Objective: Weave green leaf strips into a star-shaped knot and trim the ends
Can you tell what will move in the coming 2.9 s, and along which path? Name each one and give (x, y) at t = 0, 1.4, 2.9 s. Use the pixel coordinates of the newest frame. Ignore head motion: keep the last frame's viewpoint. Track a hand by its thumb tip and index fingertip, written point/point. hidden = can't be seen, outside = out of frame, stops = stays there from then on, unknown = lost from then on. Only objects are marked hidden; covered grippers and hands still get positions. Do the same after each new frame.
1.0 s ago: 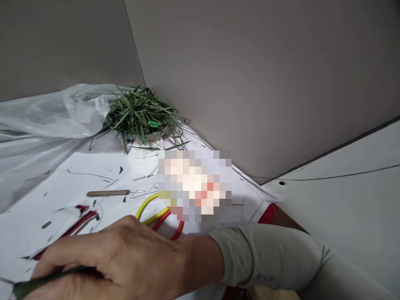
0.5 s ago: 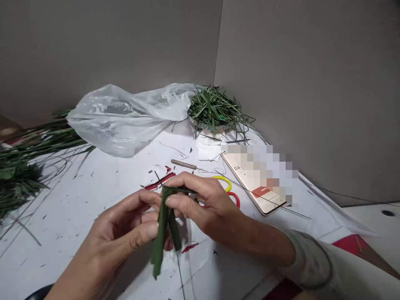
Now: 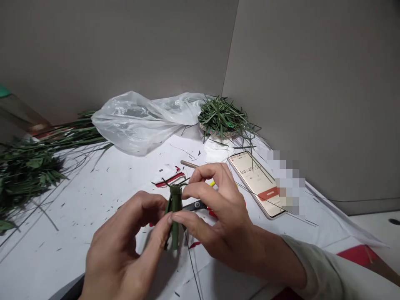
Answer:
left hand: (167, 214)/(167, 216) (172, 210)/(174, 202) (167, 203)/(162, 205)
right hand: (172, 210)/(180, 204) (180, 213)/(181, 227) (177, 206)/(181, 217)

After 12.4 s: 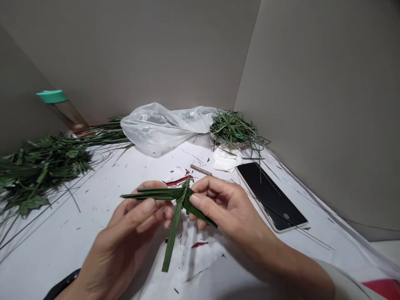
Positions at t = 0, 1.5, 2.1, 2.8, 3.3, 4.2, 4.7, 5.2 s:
woven green leaf knot: (184, 198) (180, 216) (179, 216) (176, 222) (179, 233) (175, 215) (186, 217) (185, 221)
left hand: (159, 198)/(162, 189) (171, 220)/(175, 236) (177, 215)/(175, 229) (178, 218)/(168, 227) (190, 235)/(191, 222) (179, 219)/(176, 219) (190, 229)/(184, 245) (185, 231)/(177, 250)
right hand: (187, 198)/(190, 203) (189, 219)/(194, 233) (183, 219)/(192, 236) (175, 220)/(186, 228) (170, 242)/(182, 243) (177, 217)/(184, 231) (187, 216)/(200, 239) (176, 225)/(185, 242)

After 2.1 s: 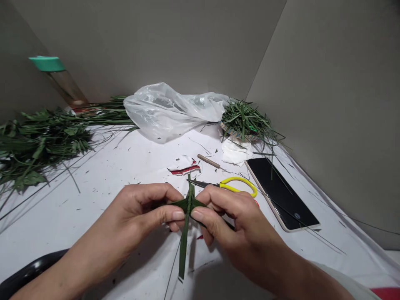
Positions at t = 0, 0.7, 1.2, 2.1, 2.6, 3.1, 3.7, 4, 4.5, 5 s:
woven green leaf knot: (189, 207) (187, 213) (190, 225) (186, 206) (197, 208) (196, 212) (199, 212) (200, 216) (198, 203) (199, 210)
left hand: (188, 205)/(186, 221) (190, 210)/(178, 218) (203, 228)/(203, 215) (189, 210)/(187, 210) (202, 221)/(195, 239) (194, 223)/(187, 243) (204, 216)/(190, 243) (194, 201)/(187, 232) (202, 211)/(190, 240) (195, 206)/(179, 237)
right hand: (192, 210)/(202, 229) (186, 211)/(198, 221) (182, 236)/(194, 237) (188, 208)/(195, 223) (197, 207)/(212, 233) (186, 216)/(195, 234) (196, 204)/(208, 231) (194, 201)/(213, 224) (193, 197)/(216, 215) (190, 206)/(220, 225)

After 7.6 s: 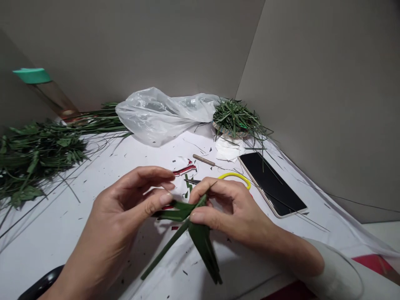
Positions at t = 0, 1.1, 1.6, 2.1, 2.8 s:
woven green leaf knot: (193, 217) (184, 208) (172, 208) (147, 185) (132, 185)
scissors with yellow and red handles: (225, 182) (225, 182) (225, 182) (220, 188) (211, 175)
left hand: (171, 190)/(166, 177) (180, 201)/(180, 201) (175, 189)/(176, 195) (145, 174)/(138, 177) (129, 176)/(128, 174)
right hand: (187, 215)/(192, 211) (195, 200)/(193, 195) (214, 170)/(216, 166) (226, 183)/(228, 192) (213, 180)/(212, 162)

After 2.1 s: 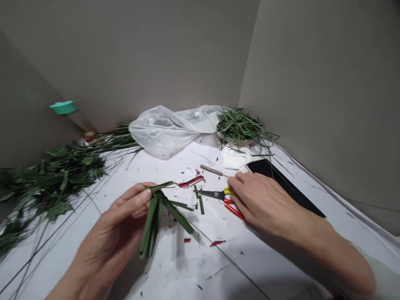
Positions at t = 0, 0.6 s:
woven green leaf knot: (159, 200) (146, 201)
scissors with yellow and red handles: (227, 197) (218, 186)
left hand: (157, 190)/(150, 193) (144, 193)/(142, 190)
right hand: (233, 192)/(236, 202) (219, 191)/(217, 174)

